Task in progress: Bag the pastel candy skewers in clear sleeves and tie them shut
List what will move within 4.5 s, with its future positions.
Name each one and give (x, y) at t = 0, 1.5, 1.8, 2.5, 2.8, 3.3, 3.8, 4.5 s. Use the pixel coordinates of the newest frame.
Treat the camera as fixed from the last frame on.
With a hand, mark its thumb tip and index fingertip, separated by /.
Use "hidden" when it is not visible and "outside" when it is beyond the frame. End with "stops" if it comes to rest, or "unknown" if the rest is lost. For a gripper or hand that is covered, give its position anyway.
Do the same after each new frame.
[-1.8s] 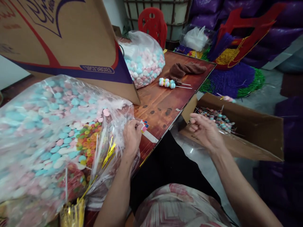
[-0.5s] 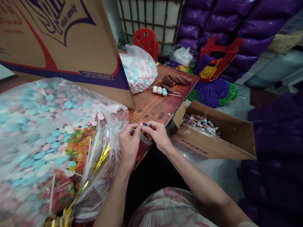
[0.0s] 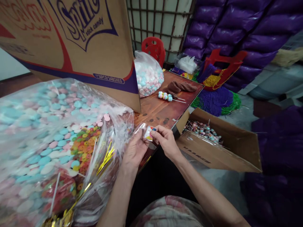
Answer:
clear sleeve with cartoon print: (146, 132) (135, 131) (136, 130) (134, 131) (131, 135) (133, 140) (136, 142) (133, 143)
pastel candy skewer: (168, 98) (168, 98) (168, 98) (168, 102) (157, 112) (150, 123) stops
pastel candy skewer: (169, 95) (169, 95) (169, 95) (166, 97) (157, 107) (151, 117) stops
left hand: (143, 128)/(144, 127) (133, 127)/(130, 129) (132, 125)/(130, 128) (125, 126)/(128, 129) (124, 129)/(124, 132) (122, 134)/(124, 135) (119, 139)/(125, 139) (130, 140)/(131, 141)
right hand: (151, 130)/(154, 136) (145, 123)/(154, 131) (155, 110)/(156, 118) (169, 102)/(169, 98) (164, 115)/(161, 112) (147, 138)/(146, 140) (148, 135)/(152, 149) (150, 137)/(152, 145)

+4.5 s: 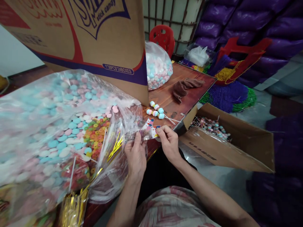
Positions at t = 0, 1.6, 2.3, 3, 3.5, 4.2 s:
left hand: (139, 130)/(139, 132) (145, 131)/(144, 135) (142, 133)/(140, 133) (143, 134)/(143, 136) (140, 134)/(143, 137) (130, 132)/(131, 136)
right hand: (158, 128)/(159, 137) (153, 130)/(159, 138) (153, 129)/(159, 138) (151, 131)/(156, 136) (149, 131)/(154, 141) (159, 127)/(157, 135)

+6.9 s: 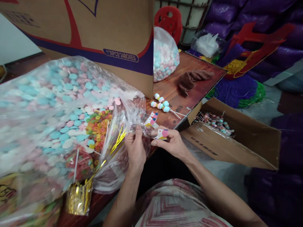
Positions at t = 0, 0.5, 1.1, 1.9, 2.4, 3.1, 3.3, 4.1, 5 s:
clear sleeve with cartoon print: (148, 131) (147, 133) (148, 129) (146, 128) (147, 128) (144, 129) (144, 129) (139, 134) (138, 135)
left hand: (137, 124)/(143, 127) (140, 124)/(145, 127) (136, 124)/(142, 128) (149, 129)/(149, 131) (146, 129)/(146, 132) (145, 131)/(145, 134) (144, 131)/(144, 133) (139, 132)/(142, 132) (139, 136)/(138, 140)
right hand: (152, 143)/(149, 137) (149, 143)/(148, 140) (158, 128)/(157, 133) (148, 135)/(150, 135) (157, 125)/(153, 130) (149, 137)/(146, 132) (146, 137)/(143, 131) (145, 139)/(141, 136) (149, 137)/(145, 138)

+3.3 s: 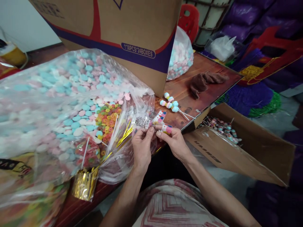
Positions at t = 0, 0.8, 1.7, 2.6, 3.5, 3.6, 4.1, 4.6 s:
clear sleeve with cartoon print: (153, 125) (148, 130) (147, 130) (148, 130) (142, 122) (140, 120) (141, 120) (135, 121)
pastel candy skewer: (172, 108) (172, 108) (172, 108) (172, 108) (172, 108) (173, 111) (172, 123) (166, 128)
left hand: (154, 127)/(152, 129) (149, 128)/(151, 128) (148, 132)/(146, 136) (146, 128)/(144, 132) (131, 121)/(134, 124) (130, 121)/(133, 123) (129, 120)/(132, 123) (130, 118)/(131, 123)
right hand: (155, 133)/(152, 127) (155, 135)/(150, 132) (159, 133)/(154, 134) (165, 126)/(162, 133) (183, 111)/(180, 115) (184, 113)/(181, 117) (189, 129)/(185, 130) (180, 131)/(177, 135)

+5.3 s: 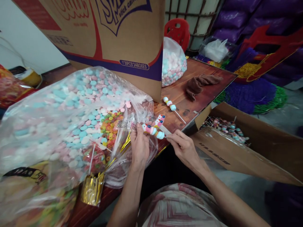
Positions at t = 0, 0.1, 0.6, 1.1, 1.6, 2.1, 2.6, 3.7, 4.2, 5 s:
clear sleeve with cartoon print: (136, 127) (137, 125) (137, 122) (140, 122) (136, 126) (137, 129) (129, 128) (142, 146) (111, 166) (113, 174)
pastel candy skewer: (157, 133) (156, 135) (154, 136) (154, 135) (152, 137) (152, 139) (155, 140) (170, 115) stops
left hand: (140, 121)/(144, 123) (141, 122)/(147, 123) (146, 123)/(152, 128) (152, 125)/(155, 129) (134, 115)/(141, 119) (143, 119)/(145, 124) (129, 116)/(133, 123) (124, 149)/(136, 139) (96, 167)/(100, 161) (85, 184)/(96, 185)
right hand: (169, 138)/(165, 140) (167, 141)/(164, 145) (163, 143)/(161, 148) (163, 144)/(158, 146) (163, 144)/(159, 147) (161, 146)/(159, 150) (168, 146)/(166, 149) (151, 144)/(146, 146) (118, 171)/(117, 167) (120, 185)/(118, 171)

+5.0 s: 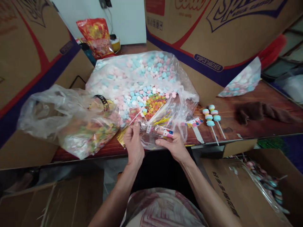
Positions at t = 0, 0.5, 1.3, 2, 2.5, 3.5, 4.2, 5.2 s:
clear sleeve with cartoon print: (154, 130) (149, 130) (138, 131) (132, 134) (105, 153) outside outside outside
left hand: (139, 123)/(140, 130) (138, 129)/(140, 131) (128, 129)/(131, 135) (125, 132)/(128, 132) (86, 156)/(97, 153) outside outside outside
right hand: (156, 139)/(156, 131) (154, 132)/(153, 132) (157, 130)/(152, 133) (139, 142)/(137, 136) (107, 157)/(106, 154) (1, 219)/outside (1, 204)/outside outside

